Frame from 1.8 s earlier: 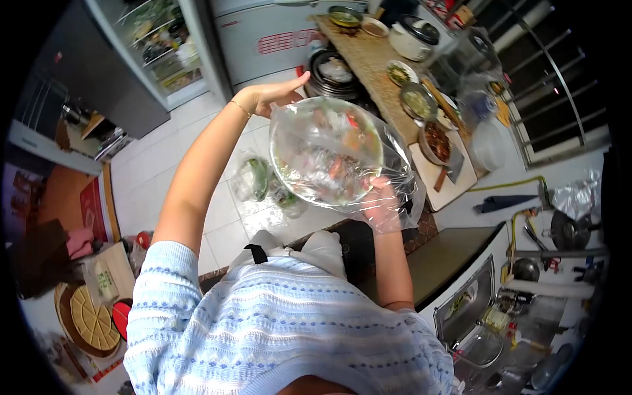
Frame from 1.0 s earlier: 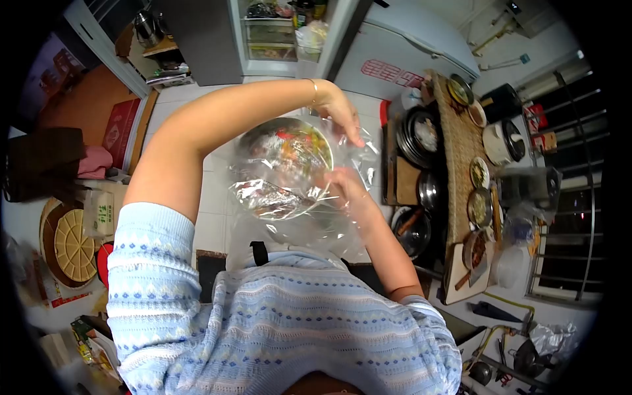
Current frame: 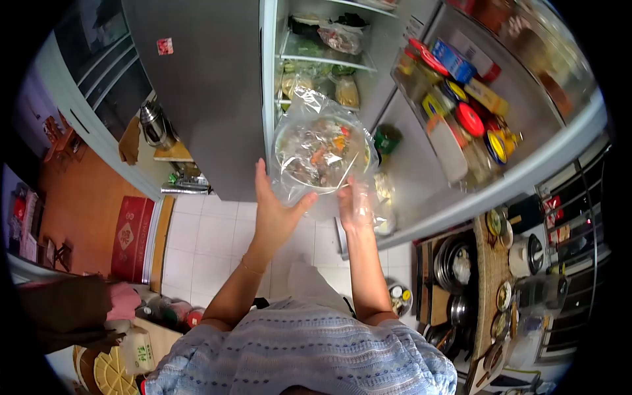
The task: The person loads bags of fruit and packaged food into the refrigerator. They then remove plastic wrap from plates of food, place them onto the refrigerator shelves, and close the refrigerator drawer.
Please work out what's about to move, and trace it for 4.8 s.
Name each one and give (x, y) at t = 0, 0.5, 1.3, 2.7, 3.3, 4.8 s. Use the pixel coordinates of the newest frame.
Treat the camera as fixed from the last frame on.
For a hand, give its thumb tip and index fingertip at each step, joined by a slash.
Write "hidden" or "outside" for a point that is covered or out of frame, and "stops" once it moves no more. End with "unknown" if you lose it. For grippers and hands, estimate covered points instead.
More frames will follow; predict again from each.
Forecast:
bowl of food in clear plastic bag: (324, 151) (323, 61) (309, 45) (308, 37) stops
left hand: (314, 197)/(265, 163) (312, 93)/(307, 94) (305, 75)/(302, 69) (310, 66)/(309, 55) (330, 68)/(327, 63) (306, 48)/(314, 50)
right hand: (355, 181)/(352, 179) (341, 84)/(340, 88) (319, 58)/(315, 62) (301, 75)/(300, 70) (322, 72)/(313, 72) (315, 66)/(316, 54)

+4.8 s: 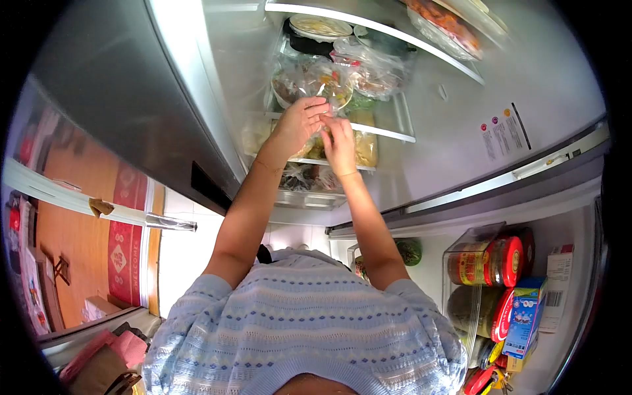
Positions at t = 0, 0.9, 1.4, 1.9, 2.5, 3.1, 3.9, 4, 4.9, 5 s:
bowl of food in clear plastic bag: (311, 86) (309, 78) (301, 72) (301, 77) (313, 75) (313, 75) (313, 75) (313, 75) hidden hidden
white plate of shredded potatoes: (321, 27) (321, 27) (314, 32) (324, 43) (365, 157) (364, 320) outside outside outside outside
clear plastic wrap: (321, 26) (321, 26) (314, 31) (324, 42) (365, 155) (367, 321) outside outside outside outside
left hand: (309, 101)/(323, 101) (324, 103)/(324, 108) (317, 96)/(312, 94) (311, 90)/(305, 93) (303, 135)/(312, 137) (330, 265)/(345, 248) outside outside outside outside
right hand: (322, 133)/(325, 116) (357, 67)/(359, 67) (325, 29)/(319, 26) (352, 69)/(343, 68) (392, 198)/(379, 190) (368, 335)/(360, 330) outside outside outside outside

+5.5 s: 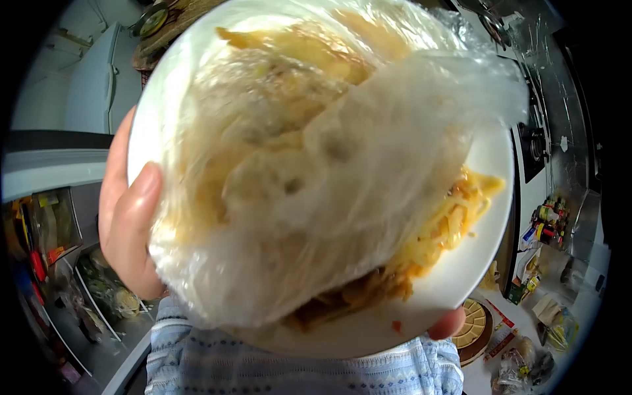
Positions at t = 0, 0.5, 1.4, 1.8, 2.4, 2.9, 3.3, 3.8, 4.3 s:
white plate of shredded potatoes: (321, 173) (365, 118) (354, 141) (365, 154) (356, 164) (321, 174) (328, 160) (330, 164) (301, 163)
clear plastic wrap: (311, 158) (360, 107) (318, 110) (306, 122) (239, 160) (294, 167) (282, 146) (335, 128) (342, 143)
left hand: (144, 163)/(178, 88) (321, 113)/(305, 75) (288, 108)/(299, 103) (246, 145)/(257, 112) (235, 156)/(215, 151) (293, 175)/(294, 163) (281, 140)/(286, 135) (341, 132)/(327, 113) (338, 173)/(337, 126)
right hand: (435, 342)/(389, 212) (418, 152)/(393, 128) (419, 145)/(385, 132) (444, 175)/(413, 172) (418, 197)/(380, 168) (348, 174)/(335, 168) (363, 155)/(343, 154) (364, 155)/(345, 150) (343, 142)/(324, 142)

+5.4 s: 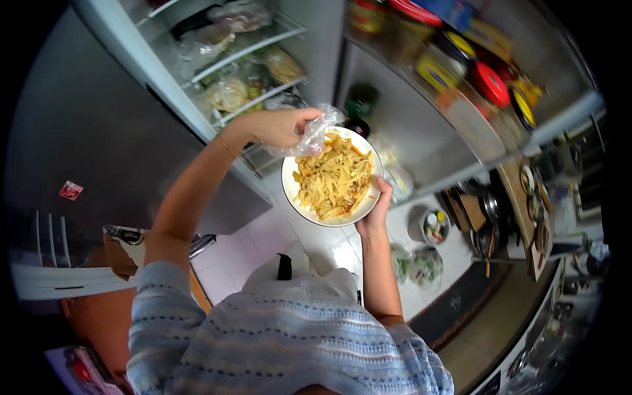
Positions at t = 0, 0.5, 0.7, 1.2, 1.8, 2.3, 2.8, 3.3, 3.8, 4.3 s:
white plate of shredded potatoes: (332, 176) (282, 78) (274, 56) (273, 50) (271, 48) (270, 48) (267, 46) (269, 52) (271, 49) (284, 46)
clear plastic wrap: (311, 132) (254, 56) (249, 42) (247, 54) (251, 57) (253, 57) (267, 56) (266, 54) (266, 50) (273, 47)
left hand: (310, 155)/(323, 122) (262, 65)/(257, 51) (255, 44)/(251, 41) (248, 52)/(242, 52) (257, 53)/(240, 59) (259, 57)/(240, 63) (258, 56)/(246, 63) (247, 51)/(240, 53) (253, 40)/(256, 42) (236, 36)/(236, 38)
right hand: (382, 177)/(357, 167) (319, 61)/(303, 64) (306, 42)/(292, 45) (303, 42)/(290, 44) (298, 41)/(300, 50) (276, 59)/(278, 55) (300, 45)/(301, 46) (297, 44)/(298, 50) (297, 39)/(294, 43) (313, 34)/(307, 39)

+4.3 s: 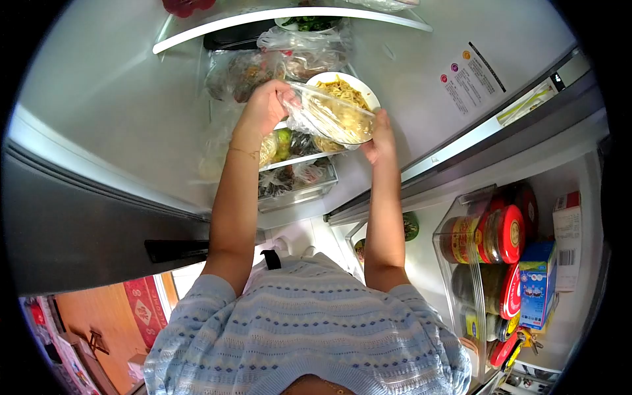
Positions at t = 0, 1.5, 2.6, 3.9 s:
white plate of shredded potatoes: (341, 109) (330, 138) (324, 161) (313, 102)
clear plastic wrap: (329, 115) (328, 135) (324, 158) (314, 104)
left hand: (287, 86)/(286, 89) (323, 91)/(323, 89) (309, 112)/(308, 114) (268, 97)/(273, 97)
right hand: (383, 110)/(371, 108) (371, 107)/(358, 109) (351, 114)/(333, 118) (362, 85)/(348, 91)

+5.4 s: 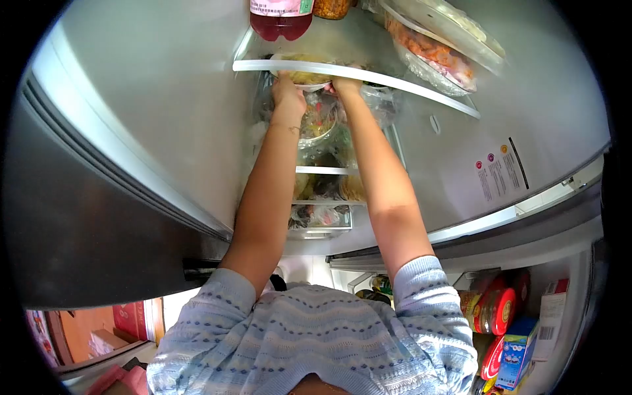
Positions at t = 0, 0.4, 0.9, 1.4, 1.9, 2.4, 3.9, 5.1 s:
white plate of shredded potatoes: (310, 75) (302, 68) (309, 69) (302, 64) (311, 62) hidden hidden hidden
clear plastic wrap: (310, 74) (302, 67) (309, 68) (302, 63) (311, 61) hidden hidden hidden
small clear bag of brown food: hidden hidden outside outside outside outside (319, 260) (297, 253)
left hand: (278, 66)/(285, 64) (276, 56)/(282, 55) (301, 71)/(294, 59) (299, 70)/(293, 61) (320, 92)/(308, 80) (303, 62)/(288, 41) (297, 251)/(311, 244) (292, 251)/(300, 250)
right hand: (336, 61)/(328, 72) (329, 62)/(322, 62) (324, 68)/(324, 69) (347, 106)/(347, 97) (419, 15)/(419, 13) outside (338, 264)/(348, 256) (298, 257)/(308, 247)

